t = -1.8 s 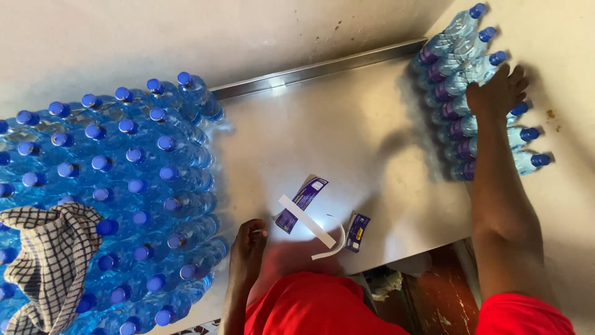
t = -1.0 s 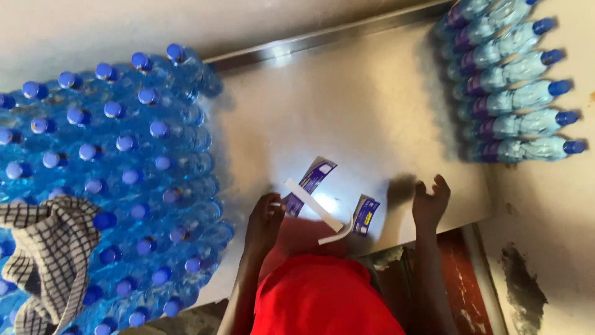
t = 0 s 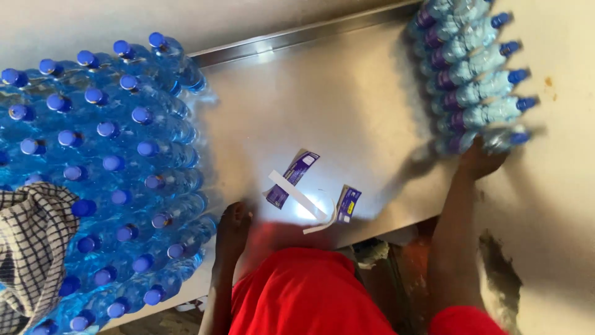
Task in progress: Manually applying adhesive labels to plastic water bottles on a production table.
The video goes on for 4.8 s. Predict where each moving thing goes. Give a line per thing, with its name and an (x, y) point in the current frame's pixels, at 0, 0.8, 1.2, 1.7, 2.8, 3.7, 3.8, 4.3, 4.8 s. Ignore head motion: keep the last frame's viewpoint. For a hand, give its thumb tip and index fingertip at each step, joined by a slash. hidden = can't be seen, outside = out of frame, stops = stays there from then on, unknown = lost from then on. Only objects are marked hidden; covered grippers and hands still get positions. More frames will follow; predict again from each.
water bottle with blue cap: (483, 140) (413, 35) (420, 25) stops
purple adhesive label: (293, 177) (293, 177) (293, 177) (301, 194) (310, 264) (427, 285) (342, 289) (283, 315) outside
white backing paper strip: hidden hidden hidden hidden hidden hidden hidden (324, 234) (313, 276)
left hand: (247, 213)/(244, 203) (243, 208)/(245, 196) (247, 206)/(244, 191) (256, 211)/(251, 200) (326, 228)/(319, 205) (267, 286)/(260, 284) (291, 297)/(285, 272) (258, 302)/(266, 297) outside
right hand: (478, 132)/(507, 139) (427, 20)/(428, 36) (380, 91)/(377, 88) (324, 168)/(319, 164) (321, 213)/(322, 208) (427, 253)/(428, 236) (368, 256)/(364, 245) (332, 267)/(330, 254) (292, 300)/(292, 268)

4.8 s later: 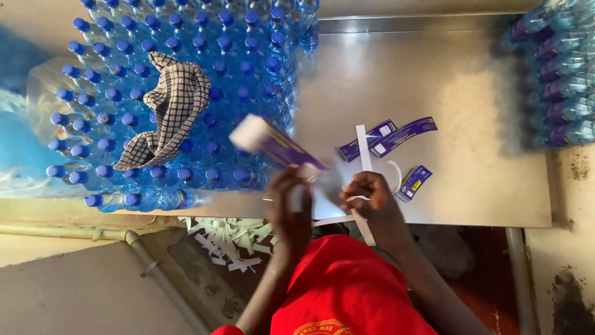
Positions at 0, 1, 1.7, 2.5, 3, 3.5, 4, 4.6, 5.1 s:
water bottle with blue cap: hidden (322, 137) (334, 129) stops
purple adhesive label: (279, 149) (384, 163) (330, 116) (334, 119) (333, 119) (333, 120) (334, 122) (334, 126) (330, 119)
white backing paper strip: (362, 221) (332, 197) stops
left hand: (303, 185)/(299, 177) (331, 145)/(317, 142) (322, 124)/(318, 126) (323, 129)/(320, 129) (324, 127)/(317, 131) (324, 132)/(318, 133) (324, 136)/(318, 130) (332, 147)/(317, 137) (326, 129)/(327, 129)
right hand: (352, 198)/(357, 179) (403, 168)/(408, 166) (348, 136)/(348, 134) (354, 132)/(355, 136) (354, 130)/(356, 135) (353, 130)/(356, 135) (347, 135)/(351, 133) (335, 135)/(349, 130) (345, 126)/(341, 130)

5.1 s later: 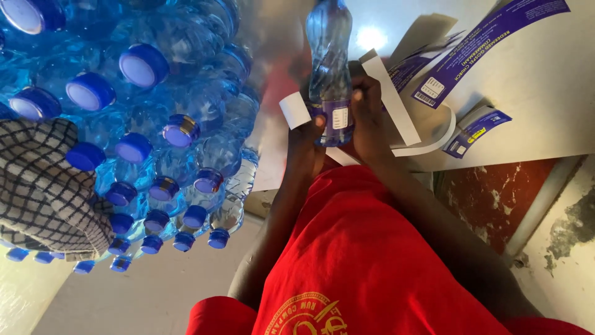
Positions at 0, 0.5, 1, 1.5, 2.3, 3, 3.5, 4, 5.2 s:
water bottle with blue cap: (330, 73) (327, 74) (339, 74) (441, 241) outside outside outside hidden outside
purple adhesive label: (327, 115) (326, 124) (322, 176) (372, 295) outside outside outside hidden outside
purple adhesive label: (483, 45) (483, 45) (483, 45) (483, 45) (483, 45) (483, 45) (483, 45) (467, 72) outside
left hand: (323, 110)/(324, 95) (305, 113)/(323, 96) (331, 143)/(297, 113) (389, 288)/(358, 213) (424, 324)/(404, 265) (376, 227)/(379, 192) (341, 163)/(341, 144) (343, 162)/(347, 144) (342, 283)/(337, 287)
right hand: (358, 93)/(350, 80) (340, 136)/(346, 80) (332, 76)/(343, 42) (483, 219)/(411, 149) outside/(505, 304) outside outside (502, 16)/outside outside

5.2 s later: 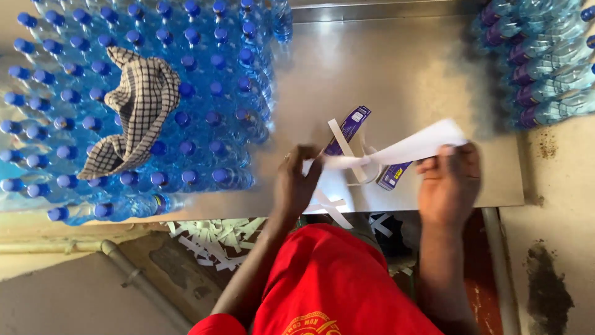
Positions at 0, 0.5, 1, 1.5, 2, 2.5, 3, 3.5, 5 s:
water bottle with blue cap: hidden hidden (227, 178) (227, 178) (236, 175) (317, 111) (325, 109) stops
purple adhesive label: (414, 145) (280, 196) (178, 206) (146, 205) (288, 194) (343, 69) (315, 27) (316, 48) (325, 54)
left hand: (319, 161)/(315, 161) (356, 194)/(355, 182) (167, 202)/(163, 206) (303, 204)/(273, 185) (258, 173)/(229, 177) (325, 125)/(311, 120) (323, 117)/(306, 116) (305, 121)/(304, 122) (311, 127)/(310, 126)
right hand: (443, 147)/(450, 146) (362, 186)/(355, 179) (334, 210)/(333, 205) (301, 194)/(311, 183) (376, 190)/(377, 184) (386, 134)/(394, 133) (333, 118)/(342, 114) (334, 127)/(345, 119) (339, 121)/(345, 124)

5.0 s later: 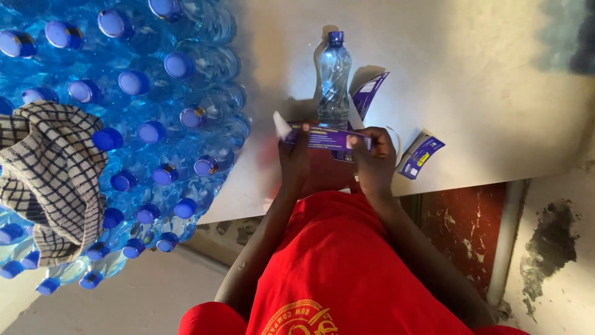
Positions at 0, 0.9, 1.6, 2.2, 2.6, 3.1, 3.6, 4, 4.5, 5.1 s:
water bottle with blue cap: (334, 86) (334, 86) (334, 86) (324, 87) (304, 100) (304, 97) (306, 89) (368, 164) outside outside
purple adhesive label: (325, 139) (330, 117) (326, 117) (321, 117) (309, 132) (307, 132) (302, 138) (328, 234) outside outside
left hand: (307, 126)/(305, 118) (313, 109)/(310, 115) (308, 113)/(305, 116) (303, 109)/(302, 112) (289, 131)/(291, 131) (291, 123)/(288, 120) (300, 129)/(280, 124) (335, 194)/(312, 160) (381, 276)/(354, 234) (393, 257)/(373, 235)
right hand: (348, 137)/(356, 137) (359, 111)/(361, 113) (358, 109)/(361, 112) (342, 113)/(347, 114) (326, 109)/(324, 106) (319, 149)/(316, 115) (295, 89)/(297, 69) (413, 123)/(343, 92) (547, 238)/(443, 222) (486, 233)/(408, 178)

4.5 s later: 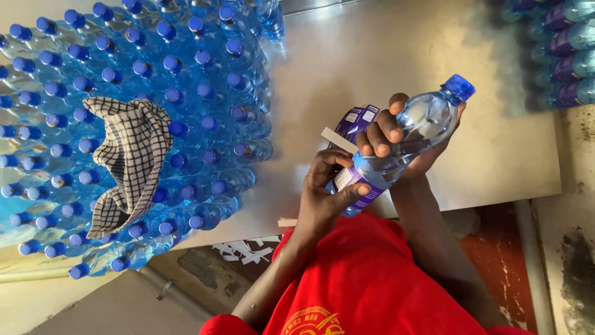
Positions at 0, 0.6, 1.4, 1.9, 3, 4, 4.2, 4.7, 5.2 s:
water bottle with blue cap: (402, 145) (421, 137) (552, 33) (547, 21) stops
purple adhesive label: (361, 186) (381, 184) (517, 47) (524, 30) stops
purple adhesive label: (363, 124) (363, 124) (363, 124) (363, 124) (384, 191) (410, 204) (348, 227) (275, 241) (206, 267)
white backing paper strip: hidden hidden hidden hidden hidden hidden hidden (333, 226) (286, 257)
left hand: (371, 188)/(349, 166) (377, 170)/(362, 162) (305, 161)/(300, 152) (329, 149)/(312, 129) (380, 190)/(371, 161) (291, 260)/(282, 250) (324, 266)/(311, 242) (252, 256)/(251, 251) (256, 279)/(246, 275)
right hand: (464, 115)/(394, 105) (443, 149)/(384, 127) (540, 33)/(560, 31) (382, 115)/(387, 103) (402, 176)/(401, 165) (443, 204)/(446, 200) (366, 241)/(362, 234) (340, 231)/(342, 216) (306, 264)/(306, 226)

